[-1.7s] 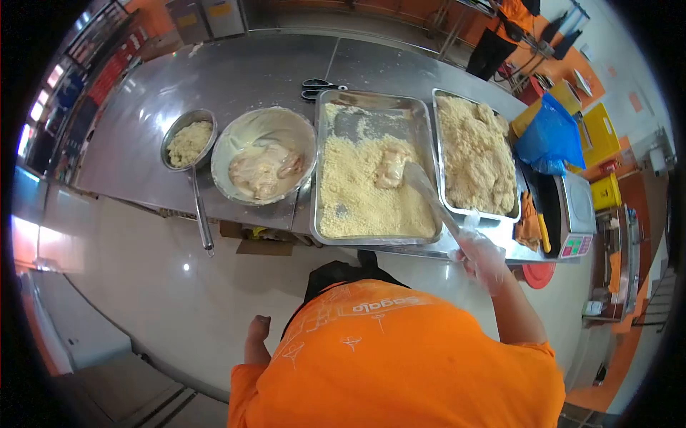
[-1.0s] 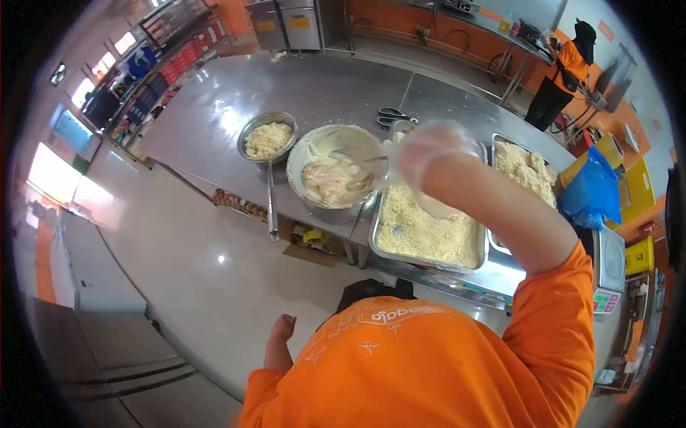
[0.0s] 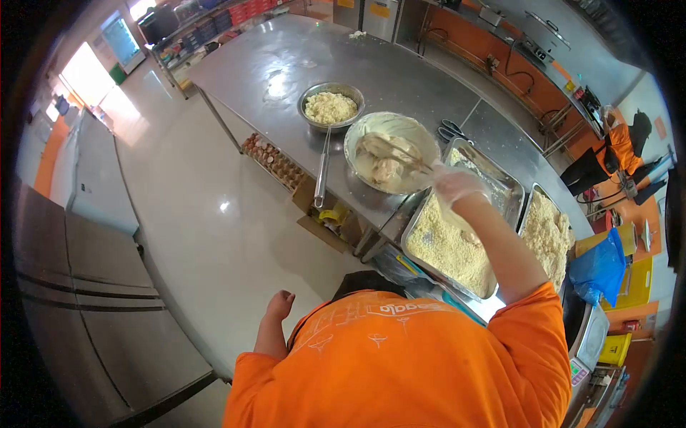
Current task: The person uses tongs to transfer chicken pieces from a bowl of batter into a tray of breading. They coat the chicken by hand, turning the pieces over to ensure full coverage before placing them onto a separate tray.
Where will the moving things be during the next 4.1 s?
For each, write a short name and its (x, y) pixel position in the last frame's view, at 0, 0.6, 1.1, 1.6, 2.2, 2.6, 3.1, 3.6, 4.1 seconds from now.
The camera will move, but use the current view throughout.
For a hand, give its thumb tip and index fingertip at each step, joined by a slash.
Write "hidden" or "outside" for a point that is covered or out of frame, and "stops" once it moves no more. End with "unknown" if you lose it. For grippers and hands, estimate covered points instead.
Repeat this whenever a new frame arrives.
metal tongs: (401, 157) (431, 150) (412, 152) (414, 148) (415, 144) (418, 145) (432, 154) stops
battered raw chicken pieces: (386, 166) (401, 159) (383, 156) (386, 158) (390, 159) stops
left hand: (293, 295)/(287, 296) (281, 320)/(275, 322) (288, 307)/(283, 308) (287, 306)/(281, 307) (286, 305)/(280, 307) (284, 301)/(277, 302) (296, 293)/(290, 295) (292, 308)/(286, 309) (299, 292)/(292, 293)
right hand: (439, 180)/(432, 166) (473, 172)/(475, 171) (458, 162)/(457, 159) (453, 152)/(457, 149) (451, 151)/(451, 144) (459, 162)/(459, 150) (475, 219)/(472, 206) (444, 252)/(441, 241) (479, 238)/(483, 220)

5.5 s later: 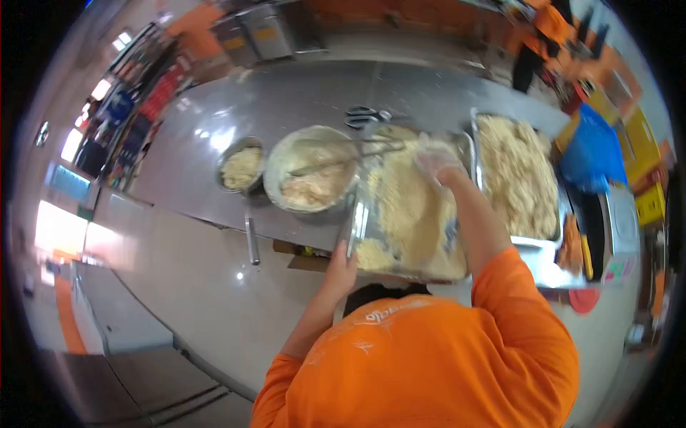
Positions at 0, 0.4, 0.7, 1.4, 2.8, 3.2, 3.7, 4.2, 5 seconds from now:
coated chicken piece: (420, 196) (420, 196) (420, 196) (420, 196) hidden hidden (392, 184) (408, 190) (408, 190)
left hand: (356, 254)/(345, 239) (355, 254)/(346, 241) (355, 254)/(345, 241) (354, 251)/(346, 239) (354, 252)/(346, 238) (354, 252)/(347, 241) (355, 253)/(346, 242) (347, 249)/(346, 242) (355, 253)/(359, 245)
right hand: (422, 154)/(425, 159) (373, 240)/(371, 232) (417, 219)/(416, 197) (429, 227)/(429, 201) (395, 169)/(390, 162) (392, 168)/(393, 164) (374, 185)/(376, 160) (367, 233)/(363, 207) (417, 225)/(428, 204)

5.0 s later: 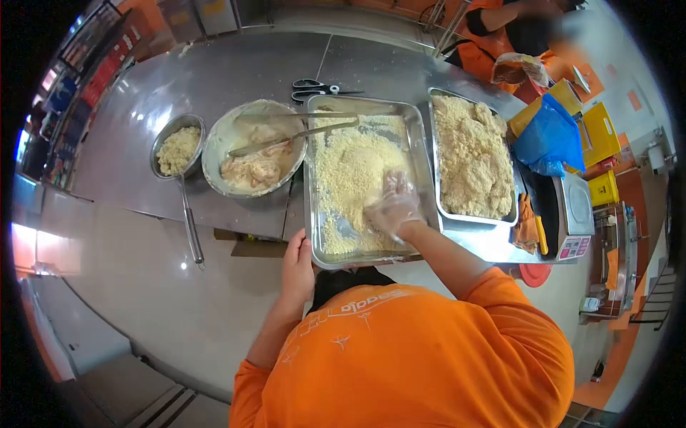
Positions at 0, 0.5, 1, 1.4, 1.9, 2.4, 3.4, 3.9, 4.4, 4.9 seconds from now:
coated chicken piece: (362, 169) (362, 169) (362, 169) (352, 182) (366, 171) (353, 161) (362, 166) (366, 165) (366, 165) (383, 173)
steel tray of breading crumbs: (368, 180) (369, 183) (366, 180) (366, 180) (361, 181) (349, 181) (354, 181) (358, 182) (365, 181) (368, 184)
right hand: (372, 206)/(382, 184) (385, 197)/(397, 168) (376, 134)/(373, 126) (333, 171)/(333, 166) (350, 152)/(358, 150) (334, 158)/(332, 154) (339, 153)/(334, 137) (329, 201)/(323, 187) (353, 217)/(341, 196) (382, 167)/(383, 159)

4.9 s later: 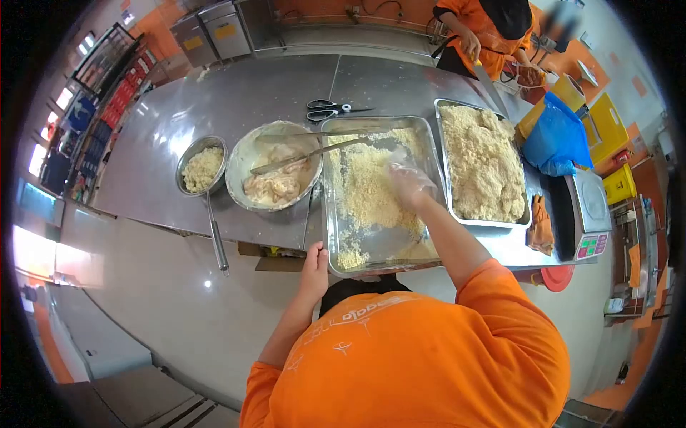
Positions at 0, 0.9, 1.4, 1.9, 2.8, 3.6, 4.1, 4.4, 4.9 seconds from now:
coated chicken piece: (397, 184) (378, 193) (375, 214) (367, 210) (374, 211) (367, 207) (360, 205) (377, 208) (370, 217)
left hand: (324, 251)/(323, 244) (324, 252)/(326, 245) (323, 253)/(321, 245) (322, 252)/(324, 245) (325, 253)/(325, 247) (323, 252)/(324, 246) (323, 252)/(324, 245) (303, 281)/(308, 278) (272, 329)/(268, 329)
right hand: (395, 178)/(396, 171) (375, 206)/(376, 193) (368, 191)/(363, 174) (344, 193)/(342, 173) (368, 192)/(373, 171) (346, 191)/(351, 168) (337, 192)/(338, 168) (399, 202)/(403, 198) (392, 227)/(395, 213)

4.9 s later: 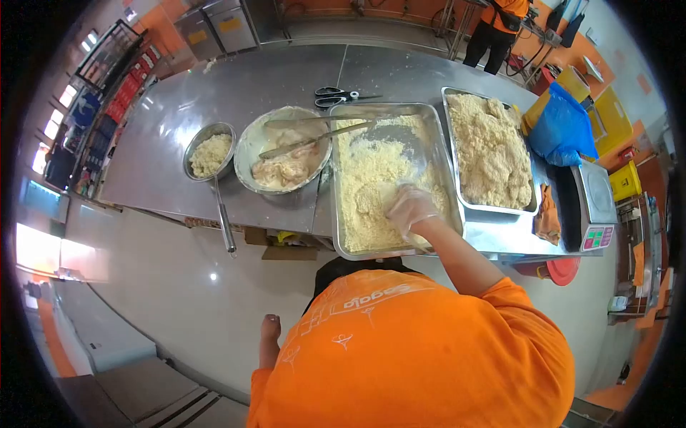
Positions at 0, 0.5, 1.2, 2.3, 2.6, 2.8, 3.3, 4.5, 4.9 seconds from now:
coated chicken piece: (378, 200) (386, 164) (379, 161) (371, 158) (370, 159) (367, 164) (369, 171) stops
left hand: (278, 317)/(274, 317) (293, 314)/(288, 314) (341, 257)/(333, 241) (315, 249)/(318, 242) (301, 319)/(303, 325) (315, 347)/(312, 354) (308, 320)/(306, 323) (306, 324)/(304, 326) (307, 325)/(305, 327)
right hand: (400, 210)/(404, 197) (404, 153)/(402, 137) (378, 245)/(363, 210) (378, 138)/(373, 132) (367, 141)/(359, 137) (353, 165)/(344, 151) (358, 162)/(359, 160) (358, 163)/(353, 153) (359, 164)/(355, 152)

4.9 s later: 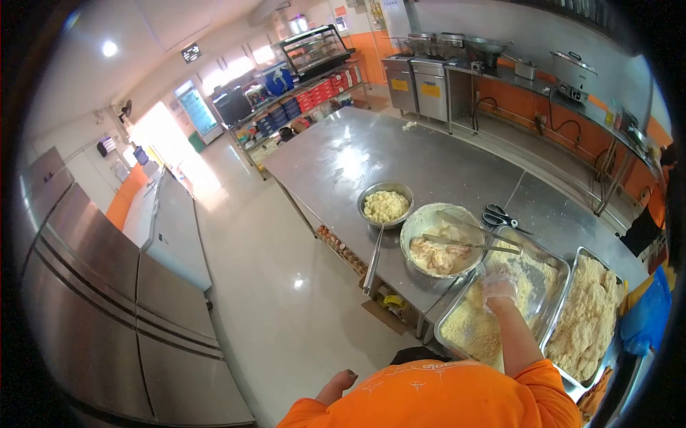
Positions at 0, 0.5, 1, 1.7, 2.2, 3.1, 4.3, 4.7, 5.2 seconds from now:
coated chicken piece: (496, 293) (496, 292) (496, 293) (495, 291) (497, 289) (493, 307) (489, 300) (476, 319) (478, 324)
left hand: (357, 375)/(353, 375) (357, 375)/(353, 375) (358, 374)/(355, 374) (359, 373)/(354, 370) (356, 375)/(352, 375) (354, 374)/(351, 375) (354, 373)/(350, 372) (344, 339)/(343, 339) (292, 286)/(236, 232)
right hand: (490, 284)/(492, 273) (491, 281)/(494, 272) (492, 282)/(495, 276) (491, 281)/(496, 273) (493, 281)/(497, 280) (501, 306)/(503, 302) (486, 279)/(493, 265) (465, 323)/(470, 307) (465, 333)/(468, 307)

